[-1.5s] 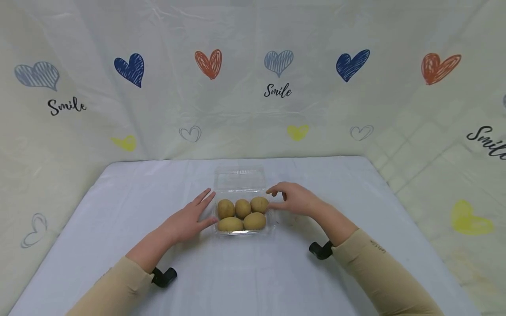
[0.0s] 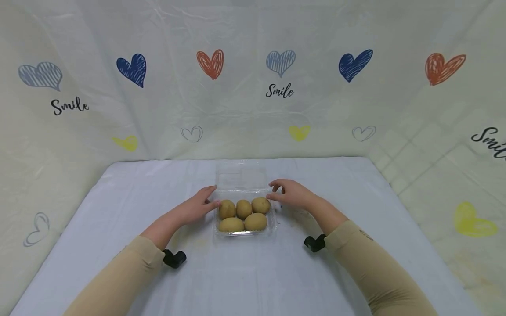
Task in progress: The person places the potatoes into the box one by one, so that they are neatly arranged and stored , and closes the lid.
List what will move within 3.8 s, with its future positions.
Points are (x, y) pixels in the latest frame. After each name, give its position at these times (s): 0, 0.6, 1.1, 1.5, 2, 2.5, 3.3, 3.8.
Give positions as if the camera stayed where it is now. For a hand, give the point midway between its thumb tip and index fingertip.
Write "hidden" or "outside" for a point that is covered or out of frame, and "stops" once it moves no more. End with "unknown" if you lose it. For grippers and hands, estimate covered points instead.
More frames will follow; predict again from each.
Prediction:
clear plastic clamshell box: (243, 202) (243, 203) (243, 211) stops
left hand: (225, 194) (224, 197) (222, 206) (220, 218) (220, 222) (223, 218) stops
right hand: (274, 192) (279, 194) (283, 200) (284, 210) (284, 218) (281, 218) (278, 211) (278, 212)

